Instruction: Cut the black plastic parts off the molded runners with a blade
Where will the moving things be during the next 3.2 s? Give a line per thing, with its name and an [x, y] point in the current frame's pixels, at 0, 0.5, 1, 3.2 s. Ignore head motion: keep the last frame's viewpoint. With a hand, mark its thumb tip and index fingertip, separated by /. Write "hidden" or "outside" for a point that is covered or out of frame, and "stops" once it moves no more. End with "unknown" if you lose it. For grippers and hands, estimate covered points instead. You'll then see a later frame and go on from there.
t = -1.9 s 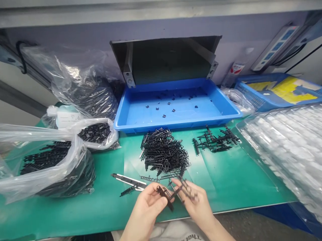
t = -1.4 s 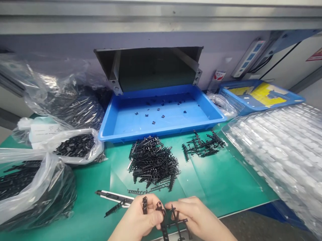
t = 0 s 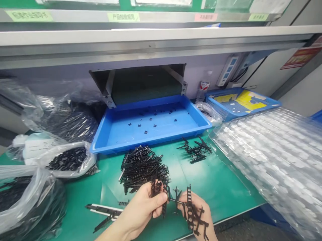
bunch of black plastic strips: [157, 189] [135, 201] [136, 200] [147, 202]
left hand: [169, 192]/[163, 197] [145, 201]/[151, 211] [139, 208]/[142, 207] [156, 194]/[156, 197]
right hand: [180, 202]/[177, 206] [155, 208]/[149, 202] [151, 225]/[149, 233] unknown

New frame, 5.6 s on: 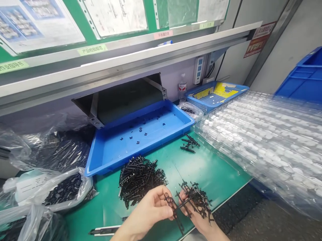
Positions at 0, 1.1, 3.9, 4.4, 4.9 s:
bunch of black molded runners: [196, 199] [228, 196] [188, 200] [209, 189] [215, 187]
bunch of black plastic strips: [169, 202] [197, 182] [153, 193] [175, 183] [168, 160]
left hand: [176, 207]/[170, 202] [209, 184]/[202, 191] [164, 192]/[162, 194] [184, 169]/[179, 174] [171, 147]/[174, 150]
right hand: [185, 197]/[180, 200] [217, 191]/[209, 200] [183, 214]/[182, 206] [199, 185]/[194, 187] [209, 188]/[204, 191]

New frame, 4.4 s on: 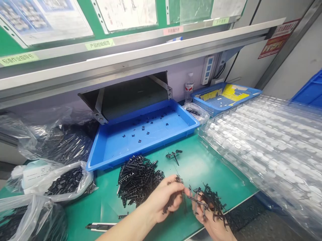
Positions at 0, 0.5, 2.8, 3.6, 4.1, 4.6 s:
utility knife: [102, 227] [102, 227] [102, 227] [102, 227] [102, 227] outside
bunch of black molded runners: [210, 202] [219, 204] [159, 207] hidden hidden hidden
bunch of black plastic strips: [174, 194] [169, 166] [131, 217] [108, 240] outside hidden
left hand: [185, 179]/[179, 184] [173, 152]/[175, 155] [133, 213]/[135, 209] [104, 229]/[110, 229] outside unknown
right hand: [200, 197]/[194, 197] [211, 204]/[206, 206] [150, 208]/[156, 223] unknown

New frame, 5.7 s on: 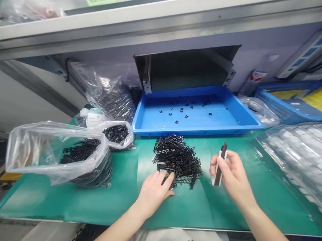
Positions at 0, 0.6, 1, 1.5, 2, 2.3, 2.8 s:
utility knife: [220, 165] [221, 179] [228, 151] hidden hidden hidden hidden
left hand: [174, 191]/[172, 175] [170, 121]/[168, 118] [182, 115]/[180, 110] [195, 110]/[189, 100] [195, 105]/[194, 104] [191, 107]/[189, 107] unknown
right hand: [217, 158]/[217, 158] [220, 170]/[214, 167] [223, 134]/[221, 129] [207, 104]/[207, 103] [208, 107]/[207, 107] [209, 101]/[209, 100] [205, 100]/[204, 100]

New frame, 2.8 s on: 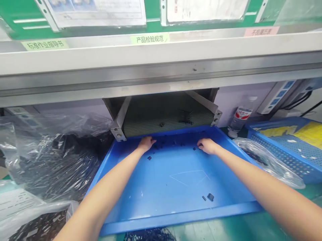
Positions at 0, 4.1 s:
black molded runner: [186, 120] [202, 157]

